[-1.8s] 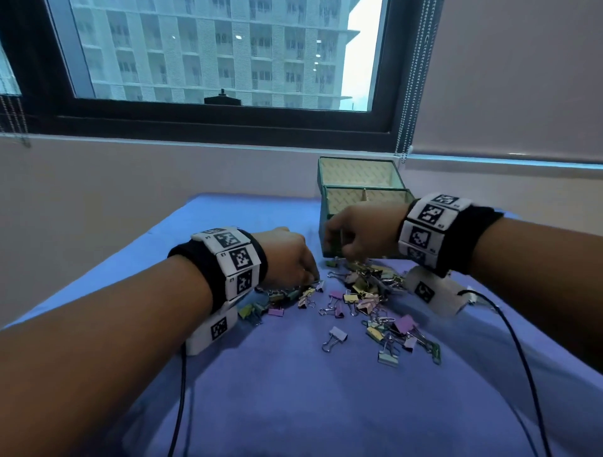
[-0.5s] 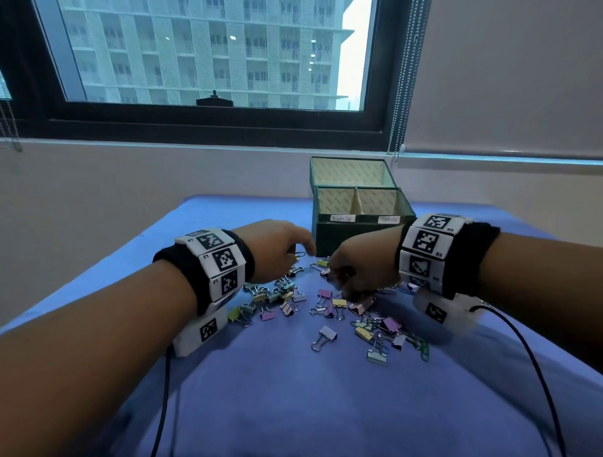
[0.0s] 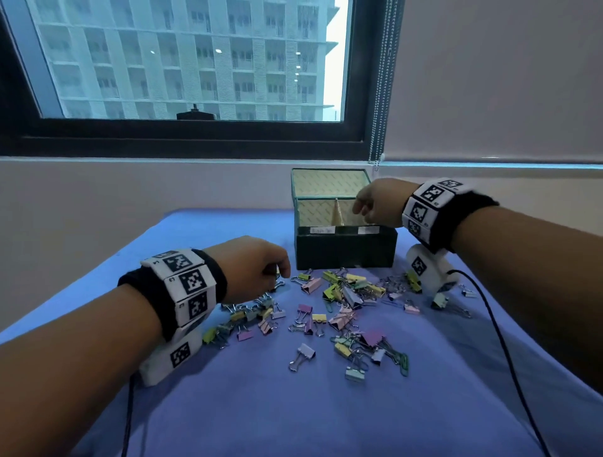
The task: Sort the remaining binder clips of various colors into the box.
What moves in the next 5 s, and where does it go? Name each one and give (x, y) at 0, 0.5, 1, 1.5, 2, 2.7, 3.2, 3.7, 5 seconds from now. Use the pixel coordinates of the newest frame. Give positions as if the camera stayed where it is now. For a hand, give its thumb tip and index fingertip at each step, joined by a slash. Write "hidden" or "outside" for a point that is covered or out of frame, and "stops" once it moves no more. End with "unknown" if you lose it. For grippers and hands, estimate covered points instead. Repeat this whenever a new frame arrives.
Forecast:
blue paper clip: hidden hidden hidden hidden hidden hidden hidden (337, 358) (351, 251)
large purple binder clip: (372, 337) (372, 337) (372, 337) (372, 337) (372, 337) (382, 334) (391, 313) stops
green paper clip: (403, 363) (403, 363) (403, 363) (403, 363) (403, 363) (403, 363) (381, 315) hidden (395, 322)
left hand: (274, 273)/(289, 274) (316, 239)/(319, 239) (330, 228)/(334, 227) (236, 302)/(244, 290) (241, 315)/(243, 308) (238, 315)/(241, 313) (299, 297)/(311, 287) (338, 365)/(331, 332) (350, 244)/(352, 248)
right hand: (369, 213)/(357, 215) (407, 303)/(399, 298) (390, 306)/(386, 296) (382, 283)/(384, 285) (385, 278)/(392, 286) (387, 349)/(394, 328) (387, 317)/(383, 305) (382, 280)/(391, 281) (367, 272)/(373, 277)

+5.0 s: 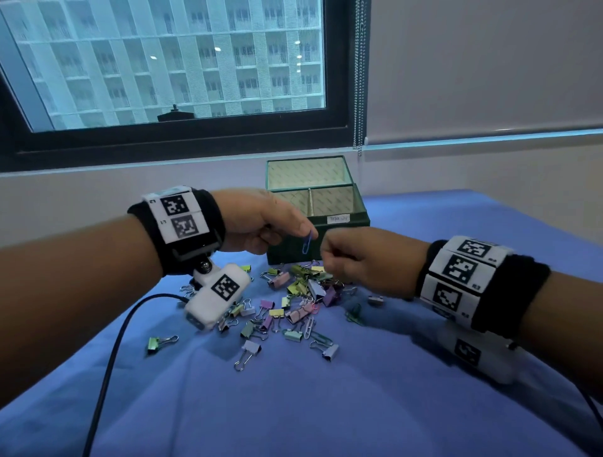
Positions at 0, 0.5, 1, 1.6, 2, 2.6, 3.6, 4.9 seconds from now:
left hand: (305, 236)/(310, 240) (323, 183)/(325, 144) (248, 300)/(265, 288) (299, 324)/(277, 312) (291, 309)/(290, 293) (274, 294)/(272, 288) (294, 317)/(316, 299) (293, 311)/(295, 296)
right hand: (325, 265)/(330, 270) (337, 236)/(344, 243) (347, 185)/(345, 188) (316, 304)/(312, 284) (324, 264)/(322, 255) (329, 272)/(319, 275) (325, 284)/(315, 284) (317, 288)/(314, 289)

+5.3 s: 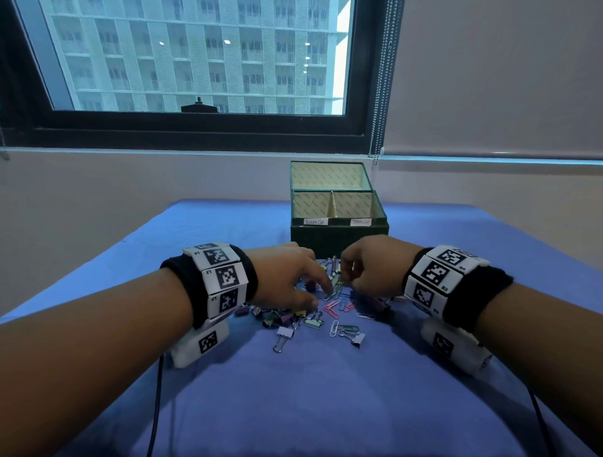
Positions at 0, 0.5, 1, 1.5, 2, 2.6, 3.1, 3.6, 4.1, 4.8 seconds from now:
left hand: (322, 305)/(335, 292) (330, 314)/(317, 298) (329, 298)/(308, 294) (331, 311)/(349, 295) (342, 308)/(350, 307) (341, 189)/(343, 188) (252, 284)/(254, 285) (263, 287)/(272, 286) (244, 254)/(250, 258) (285, 277)/(290, 280)
right hand: (354, 279)/(348, 281) (340, 282)/(339, 273) (341, 257)/(344, 259) (356, 236)/(361, 251) (369, 248)/(357, 248) (366, 249)/(368, 255) (349, 201)/(338, 197) (316, 293)/(301, 298) (304, 301)/(306, 300) (342, 273)/(331, 283)

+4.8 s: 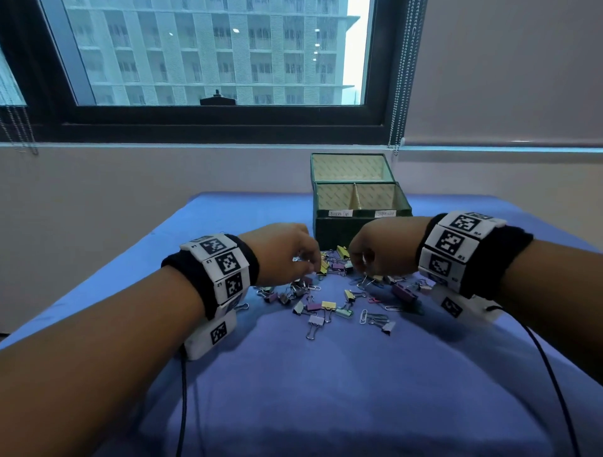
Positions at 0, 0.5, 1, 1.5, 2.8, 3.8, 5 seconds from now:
left hand: (314, 267)/(319, 270) (310, 283)/(307, 284) (296, 260)/(315, 261) (290, 244)/(311, 235) (372, 304)/(364, 303) (370, 201)/(370, 206) (331, 288)/(346, 272)
right hand: (369, 263)/(358, 273) (350, 274)/(347, 276) (325, 264)/(321, 259) (320, 271)/(316, 275) (404, 292)/(408, 294) (407, 257)/(411, 256) (385, 248)/(393, 252)

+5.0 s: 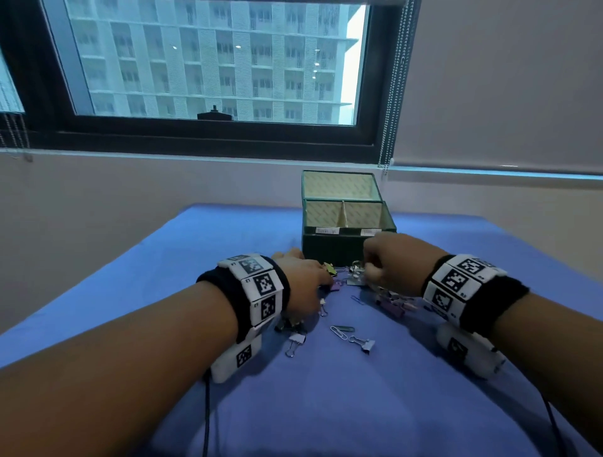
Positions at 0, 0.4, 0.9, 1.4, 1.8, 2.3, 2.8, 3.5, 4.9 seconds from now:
white paper clip: (339, 333) (339, 333) (339, 333) (339, 333) (340, 324) (340, 314) (341, 305) hidden hidden
left hand: (315, 305)/(331, 289) (324, 297)/(337, 297) (349, 287)/(333, 279) (339, 289)/(326, 290) (345, 333)/(360, 316) (337, 318)/(336, 320) (337, 305)/(350, 309) (368, 207)/(369, 214) (227, 283)/(229, 279)
right hand: (369, 267)/(376, 270) (365, 290)/(347, 274) (354, 262)/(347, 262) (367, 257)/(358, 259) (354, 303)/(357, 291) (362, 261)/(365, 262) (377, 218)/(375, 218) (465, 293)/(449, 290) (346, 342)/(358, 333)

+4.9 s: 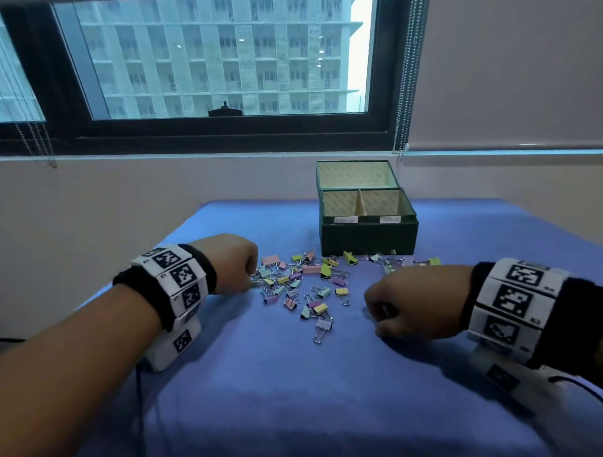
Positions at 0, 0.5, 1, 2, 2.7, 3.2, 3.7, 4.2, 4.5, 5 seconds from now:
small yellow binder clip: (342, 292) (342, 292) (342, 292) (342, 292) (342, 292) (349, 284) (340, 190) hidden hidden hidden
left hand: (252, 276)/(253, 272) (262, 281)/(269, 276) (259, 279)/(266, 272) (295, 248)/(296, 240) (259, 265)/(280, 262) (271, 290)/(273, 277) (268, 278)/(270, 277) (276, 283)/(293, 270) (278, 285)/(289, 278) (278, 286)/(274, 273)
right hand: (372, 329)/(384, 320) (371, 315)/(368, 308) (337, 182)/(344, 185) (356, 285)/(353, 285) (354, 263)/(360, 277) (352, 288)/(351, 282) (345, 194)/(345, 191) (351, 244)/(329, 243) (353, 279)/(332, 265) (351, 280)/(335, 270)

